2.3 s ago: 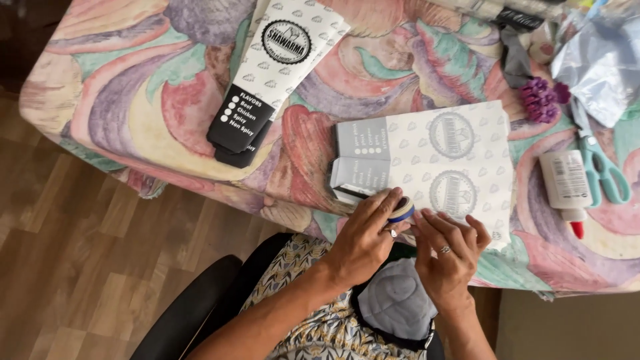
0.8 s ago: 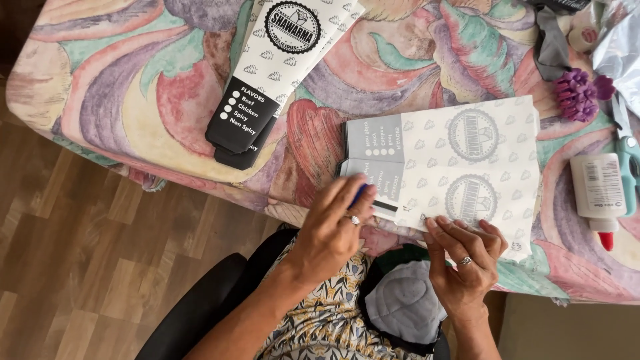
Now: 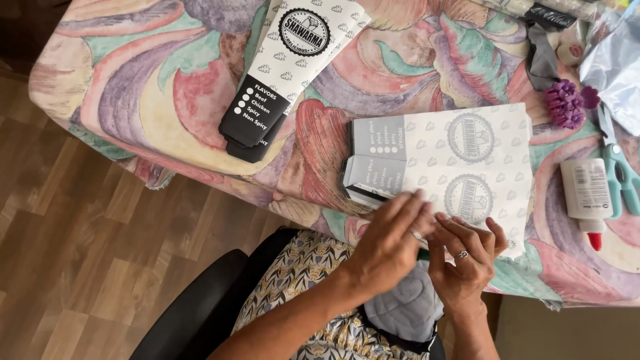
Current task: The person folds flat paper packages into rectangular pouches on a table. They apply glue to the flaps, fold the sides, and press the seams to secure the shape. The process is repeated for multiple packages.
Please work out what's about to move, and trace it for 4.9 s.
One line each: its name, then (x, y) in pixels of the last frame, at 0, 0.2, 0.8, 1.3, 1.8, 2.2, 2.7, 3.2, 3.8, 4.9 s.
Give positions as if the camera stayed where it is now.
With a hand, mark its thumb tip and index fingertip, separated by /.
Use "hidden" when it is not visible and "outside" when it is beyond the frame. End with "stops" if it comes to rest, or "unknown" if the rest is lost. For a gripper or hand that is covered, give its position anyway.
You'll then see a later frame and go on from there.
blue bottle cap: (347, 181) (343, 179) (322, 160) stops
shawarma paper package: (442, 175) (444, 176) (447, 180) (450, 177) (456, 178) (574, 117) (450, 170) (444, 168) (442, 173) (444, 186)
left hand: (420, 222)/(434, 202) (361, 186)/(356, 161) (368, 200)/(361, 211) (360, 188)/(347, 202) (407, 231)/(404, 219) (389, 220)/(400, 211) (390, 225)/(385, 227) (413, 215)/(402, 190) (421, 222)/(404, 189) (385, 174)/(378, 178)
right hand: (436, 226)/(432, 231) (432, 227)/(429, 226) (435, 221)/(436, 220) (430, 217)/(435, 217) (437, 216)/(437, 217) (633, 181)/(611, 195) (428, 199)/(428, 206) (431, 171)/(435, 178) (473, 117)/(474, 115) (445, 215)/(440, 215)

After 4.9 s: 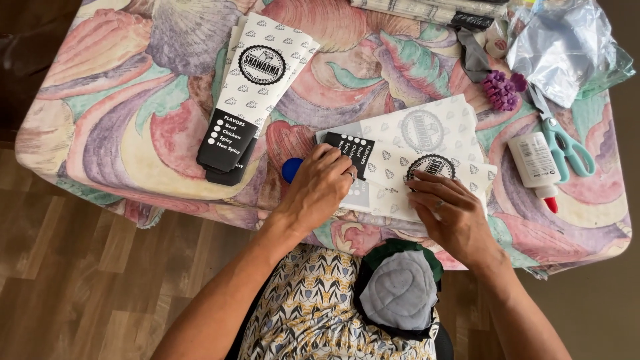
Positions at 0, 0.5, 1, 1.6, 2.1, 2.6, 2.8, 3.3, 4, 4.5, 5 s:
blue bottle cap: (292, 170) (292, 170) (292, 170) (292, 170) (292, 170) (292, 170) (290, 166) (328, 141) (391, 151) (476, 167) (339, 146)
left hand: (353, 174)/(348, 178) (339, 171)/(347, 171) (350, 175)/(348, 181) (359, 175)/(352, 184) (369, 196)/(367, 197) (376, 211)/(395, 188) (378, 213)/(395, 187) (381, 216)/(403, 201) (367, 209)/(390, 192) (385, 226)/(394, 194) (388, 229)/(396, 192)
right hand: (410, 200)/(405, 201) (448, 219)/(445, 211) (446, 208)/(449, 205) (459, 218)/(459, 213) (464, 224)/(443, 212) (322, 176)/(321, 171) (282, 180)/(276, 170) (328, 149)/(319, 137) (387, 156)/(379, 143) (469, 179)/(467, 164) (324, 156)/(322, 142)

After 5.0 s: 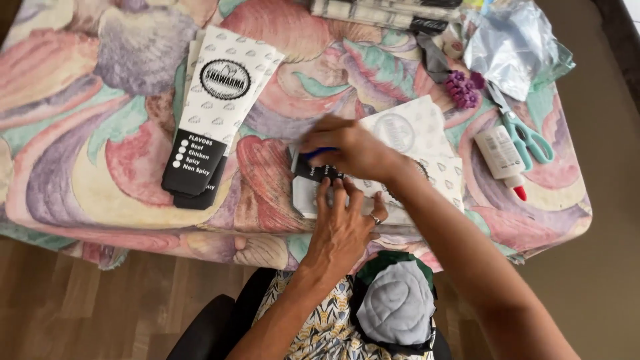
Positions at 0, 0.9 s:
blue bottle cap: (318, 154) (447, 213)
right hand: (305, 165)/(301, 151) (436, 224)/(436, 208)

